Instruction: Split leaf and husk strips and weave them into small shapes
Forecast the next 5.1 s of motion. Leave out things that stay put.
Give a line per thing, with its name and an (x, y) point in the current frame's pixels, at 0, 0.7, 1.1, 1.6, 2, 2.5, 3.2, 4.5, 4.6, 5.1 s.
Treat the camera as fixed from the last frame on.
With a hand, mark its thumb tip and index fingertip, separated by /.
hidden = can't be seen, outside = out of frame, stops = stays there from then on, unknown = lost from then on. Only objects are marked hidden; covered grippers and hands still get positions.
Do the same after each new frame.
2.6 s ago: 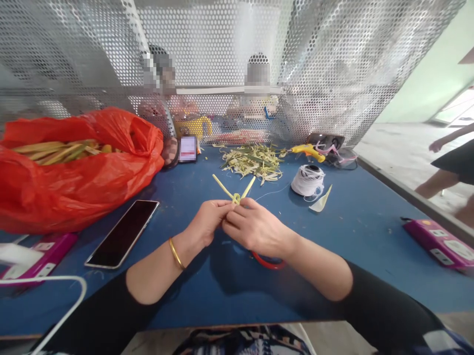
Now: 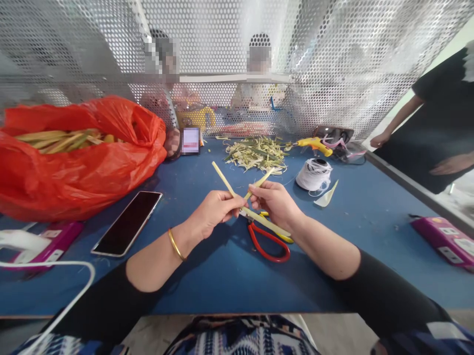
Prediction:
pale green woven leaf strips: (242, 204) (248, 216) (251, 217) (237, 192) (237, 184) (232, 182) (233, 187) (231, 183) (232, 182) (250, 191)
left hand: (248, 201)/(247, 209) (259, 211)/(248, 230) (262, 211)/(259, 224) (242, 187)/(243, 192) (245, 190)/(247, 187) (236, 188)/(239, 185) (236, 183)/(240, 191) (233, 183)/(240, 182) (234, 189)/(242, 181) (245, 187)/(253, 189)
right hand: (243, 186)/(250, 194) (239, 199)/(244, 206) (246, 188)/(249, 196) (251, 194)/(254, 203) (236, 204)/(241, 215) (240, 197)/(244, 201) (249, 185)/(251, 202) (244, 189)/(240, 183) (248, 184)/(245, 182) (253, 177)/(257, 187)

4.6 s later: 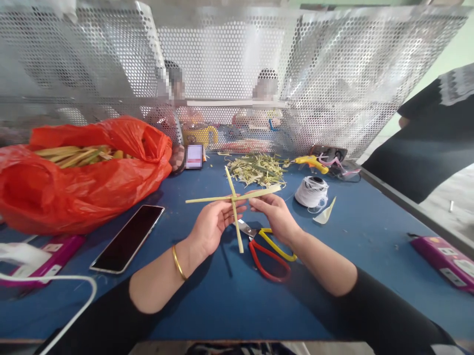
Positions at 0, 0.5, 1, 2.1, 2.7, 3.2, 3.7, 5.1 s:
pale green woven leaf strips: (234, 198) (251, 207) (246, 216) (238, 210) (235, 207) (239, 209) (231, 204) (235, 204)
left hand: (236, 205)/(244, 197) (246, 203)/(254, 206) (251, 214)/(250, 218) (236, 211)/(243, 209) (245, 212)/(246, 208) (244, 212)/(249, 208) (243, 208)/(241, 205) (240, 206)/(241, 207)
right hand: (249, 201)/(246, 198) (254, 194)/(257, 204) (256, 192)/(259, 202) (246, 214)/(248, 223) (230, 232)/(230, 233) (246, 207)/(249, 211) (244, 209)/(244, 213) (251, 208)/(249, 212)

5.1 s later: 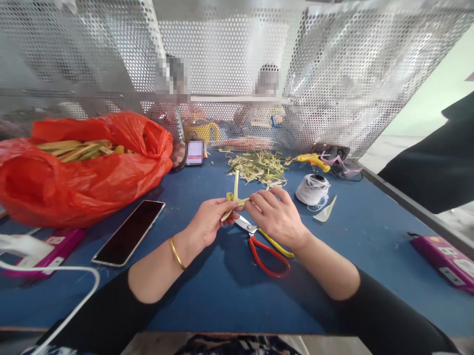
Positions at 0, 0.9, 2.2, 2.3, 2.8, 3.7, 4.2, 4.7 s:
pale green woven leaf strips: (235, 201) (237, 203) (244, 214) (245, 216) (255, 232) (245, 213) (236, 203) (239, 203)
left hand: (240, 203)/(241, 204) (242, 206)/(236, 205) (245, 218)/(242, 217) (246, 223)/(245, 220) (261, 239)/(258, 250) (253, 214)/(249, 218) (246, 208)/(243, 212) (246, 208)/(245, 212)
right hand: (251, 205)/(249, 209) (249, 199)/(248, 215) (245, 209)/(250, 213) (243, 210)/(250, 216) (255, 197)/(264, 208) (260, 192)/(260, 196) (227, 236)/(230, 238) (234, 224)/(234, 231)

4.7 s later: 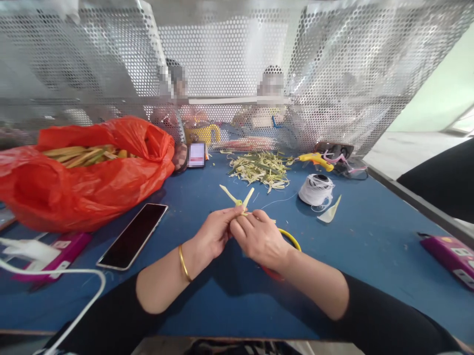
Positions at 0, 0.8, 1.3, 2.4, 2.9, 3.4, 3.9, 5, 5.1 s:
pale green woven leaf strips: (241, 205) (238, 205) (237, 204) (248, 226) (250, 242) (254, 239) (245, 223) (241, 203) (240, 203)
left hand: (248, 210)/(247, 214) (242, 207)/(243, 208) (245, 207)/(241, 207) (255, 213)/(258, 232) (261, 234)/(252, 250) (268, 236)/(255, 253) (256, 213)/(252, 229) (249, 207)/(248, 205) (249, 206)/(247, 204)
right hand: (236, 227)/(236, 233) (231, 246)/(235, 250) (252, 218)/(252, 227) (264, 185)/(267, 190) (244, 216)/(250, 222) (243, 210)/(252, 219) (247, 207)/(257, 218) (241, 218)/(243, 235) (241, 219)/(242, 235)

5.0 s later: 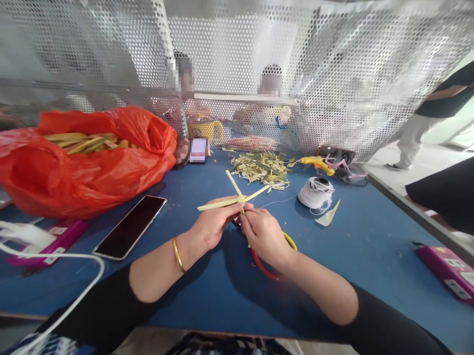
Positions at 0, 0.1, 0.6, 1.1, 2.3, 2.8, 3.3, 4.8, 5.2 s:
pale green woven leaf strips: (241, 200) (241, 200) (238, 204) (239, 205) (250, 231) (252, 232) (240, 204) (236, 206) (241, 200)
left hand: (250, 204)/(249, 203) (250, 204)/(248, 201) (248, 202)/(243, 208) (248, 202)/(242, 208) (259, 230)/(248, 246) (259, 237)/(255, 247) (242, 194)/(248, 200) (242, 201)/(243, 207) (246, 205)/(251, 200)
right hand: (240, 215)/(241, 232) (240, 217)/(241, 232) (245, 210)/(248, 217) (246, 216)/(248, 229) (242, 212)/(247, 223) (245, 208)/(247, 220) (244, 209)/(239, 212) (244, 215)/(238, 219) (264, 190)/(261, 190)

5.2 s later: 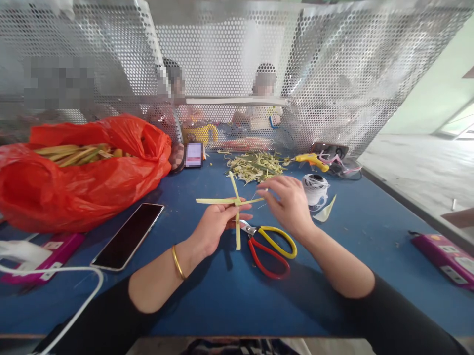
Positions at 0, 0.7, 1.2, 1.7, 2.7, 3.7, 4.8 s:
pale green woven leaf strips: (238, 202) (244, 212) (248, 231) (248, 228) (240, 207) stops
left hand: (243, 207)/(247, 201) (243, 206)/(247, 209) (256, 225)/(257, 234) (261, 228)/(260, 240) (237, 205)/(243, 205) (246, 211)/(247, 207) (250, 210)/(246, 219)
right hand: (260, 190)/(257, 191) (252, 204)/(248, 207) (245, 209)/(246, 210) (241, 211)/(247, 213) (249, 209)/(247, 216) (246, 206)/(251, 211) (247, 206)/(246, 213)

